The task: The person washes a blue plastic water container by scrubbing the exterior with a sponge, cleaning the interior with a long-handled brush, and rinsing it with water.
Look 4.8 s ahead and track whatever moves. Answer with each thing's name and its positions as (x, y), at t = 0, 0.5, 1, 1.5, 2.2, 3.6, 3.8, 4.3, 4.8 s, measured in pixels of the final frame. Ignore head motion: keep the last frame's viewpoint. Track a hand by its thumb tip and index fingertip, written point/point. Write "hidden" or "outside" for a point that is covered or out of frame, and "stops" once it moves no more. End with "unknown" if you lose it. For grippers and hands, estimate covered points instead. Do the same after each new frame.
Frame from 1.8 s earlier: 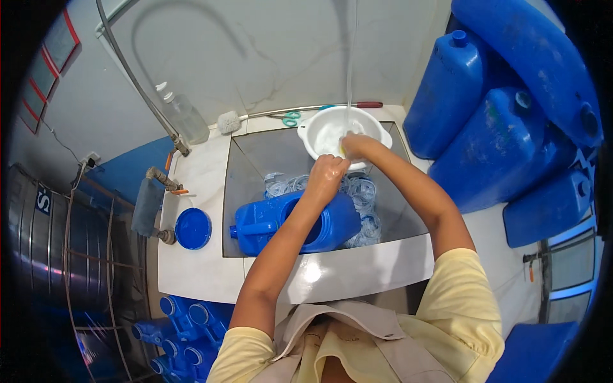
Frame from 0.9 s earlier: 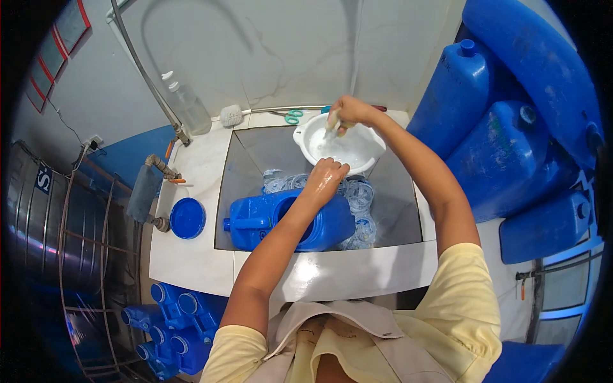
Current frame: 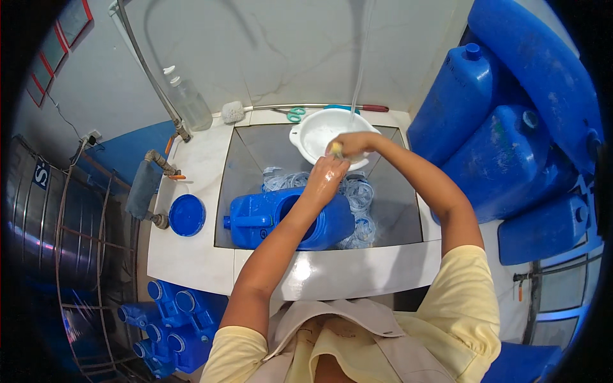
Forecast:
white plastic basin: (332, 138) (339, 143) (342, 141) (338, 142) (335, 142) (341, 145) (347, 145) (346, 140) (339, 145)
yellow sponge: (336, 147) (340, 100) (337, 136) (342, 120) (340, 105) (377, 132) (370, 144) (345, 140) (341, 131)
left hand: (339, 172)/(344, 169) (343, 174)/(346, 172) (347, 172)/(349, 171) (341, 171)/(343, 169) (342, 172)/(344, 170) (328, 158)/(327, 153) (333, 157)/(330, 149) stops
right hand: (341, 155)/(327, 152) (338, 103)/(336, 107) (337, 145)/(328, 139) (338, 126)/(323, 119) (339, 102)/(337, 105) (379, 126)/(380, 123) (366, 136)/(363, 133) (346, 155)/(338, 145) (343, 137)/(334, 131)

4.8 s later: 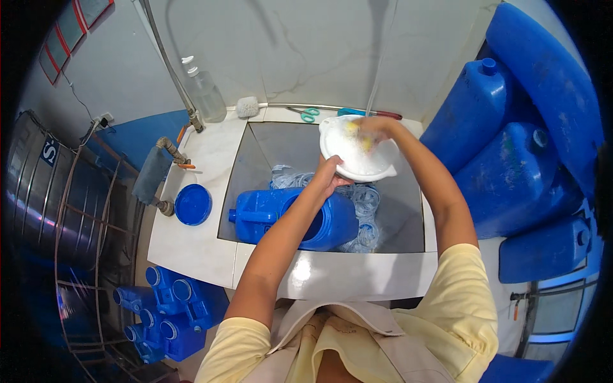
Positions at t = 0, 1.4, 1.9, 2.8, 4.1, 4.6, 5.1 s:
white plastic basin: (357, 148) (343, 137) (262, 125) (219, 129) stops
yellow sponge: (360, 134) (346, 126) (276, 118) (282, 200) (298, 199) (289, 224) (297, 193)
blue plastic water container: (296, 219) (296, 219) (296, 219) (291, 218) (305, 185) (284, 194) (289, 189)
left hand: (348, 159)/(346, 149) (334, 151)/(329, 144) (249, 143)/(246, 140) (270, 220)/(273, 208) (274, 166)/(265, 177) (249, 177)/(247, 194) (253, 174)/(252, 188)
right hand: (362, 140)/(353, 134) (349, 125)/(346, 115) (277, 120)/(273, 106) (293, 202)/(299, 198) (302, 214)/(297, 205) (295, 222)/(292, 216) (294, 200)/(301, 185)

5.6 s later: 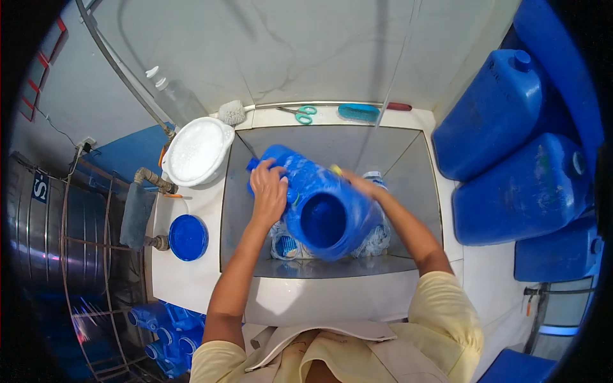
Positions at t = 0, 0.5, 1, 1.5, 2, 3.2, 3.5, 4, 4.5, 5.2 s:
yellow sponge: (338, 171) (337, 136) (309, 138) (318, 169) (216, 145) (201, 155) stops
blue plastic water container: (316, 202) (326, 207) (313, 207) (307, 201) (300, 205) (363, 199) (348, 197) (333, 203) (339, 200) (345, 194)
left hand: (292, 179)/(284, 166) (307, 179)/(300, 165) (288, 187)/(281, 176) (285, 169)/(278, 164) (288, 170)/(277, 167) (367, 147)/(352, 140) (332, 165)/(317, 165) (316, 192)/(307, 194) (331, 186)/(317, 179) (352, 167)/(337, 160)
right hand: (345, 174)/(339, 171) (327, 143)/(328, 135) (310, 146)/(305, 150) (315, 184)/(324, 164) (239, 149)/(232, 137) (375, 114)/(371, 118) (366, 114)/(361, 117) (368, 114)/(362, 115) (366, 104)/(356, 110) (361, 104)/(355, 107)

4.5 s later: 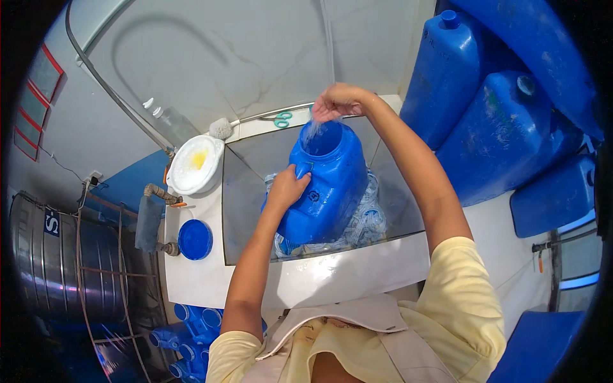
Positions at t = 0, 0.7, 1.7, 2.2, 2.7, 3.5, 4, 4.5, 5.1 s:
blue plastic water container: (318, 186) (323, 180) (352, 167) (324, 178) (319, 193) (327, 173) (309, 167) (268, 157) (243, 134)
left hand: (308, 174)/(297, 172) (324, 155)/(310, 151) (354, 134)/(352, 122) (323, 149)/(313, 142) (286, 190)/(277, 184) (326, 137)/(318, 149) (248, 202)/(256, 207) (180, 226)/(199, 218) (158, 224)/(174, 212)
right hand: (323, 98)/(315, 105) (319, 99)/(314, 102) (333, 106)/(328, 110) (329, 103)/(328, 110) (318, 106)/(313, 109) (334, 141)/(332, 126) (317, 131)/(311, 104) (308, 74)/(325, 72) (301, 56)/(320, 58)

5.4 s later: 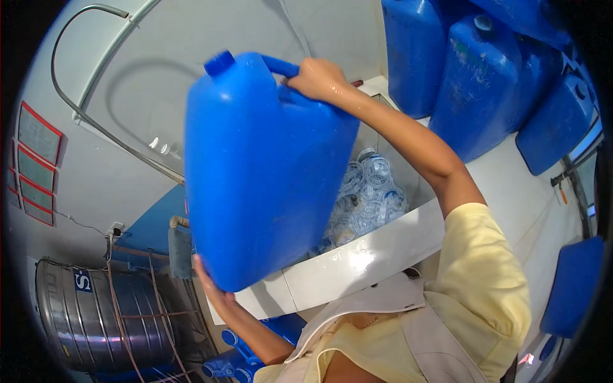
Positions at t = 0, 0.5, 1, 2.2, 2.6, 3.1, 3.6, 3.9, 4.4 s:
blue plastic water container: (263, 168) (243, 154) (284, 159) (333, 165) (340, 166) (341, 162) (309, 190) (280, 193) (293, 197)
left hand: (194, 256)/(207, 246) (179, 254)/(192, 240) (179, 190)/(175, 174) (321, 160)/(309, 152) (319, 141)/(306, 138) (322, 149)/(312, 144) (289, 207)/(281, 206) (245, 214)/(239, 221) (249, 208)/(244, 210)
right hand: (288, 82)/(302, 79) (274, 67)/(291, 65) (332, 139)/(329, 143) (322, 147)/(322, 134) (315, 112)/(314, 117) (319, 102)/(319, 106) (314, 107)/(314, 113) (331, 127)/(333, 131) (328, 133)/(327, 138)

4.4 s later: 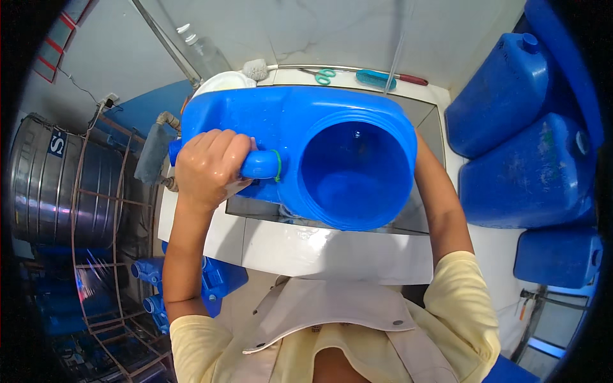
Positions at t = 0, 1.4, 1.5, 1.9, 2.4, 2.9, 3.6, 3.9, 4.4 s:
blue plastic water container: (299, 153) (301, 173) (299, 173) (305, 176) (287, 166) (277, 165) (287, 169) (294, 173) (317, 168)
teal-handled scissors: (319, 75) (319, 75) (318, 76) (311, 100) (411, 142) (397, 146) (404, 164) (365, 151) (420, 97)
left hand: (248, 148)/(242, 151) (279, 181)/(275, 175) (277, 181)/(272, 175) (272, 183)/(266, 179) (210, 156)/(209, 153) (191, 152)/(192, 146) (211, 160)/(202, 150) (219, 170)/(213, 163) (281, 164)/(274, 159)
right hand: (367, 109)/(363, 113) (344, 99)/(340, 100) (332, 84)/(330, 84) (324, 106)/(327, 104) (420, 157)/(420, 144) (408, 156)/(406, 146) (406, 170)/(409, 170) (366, 152)/(364, 152) (425, 106)/(424, 105)

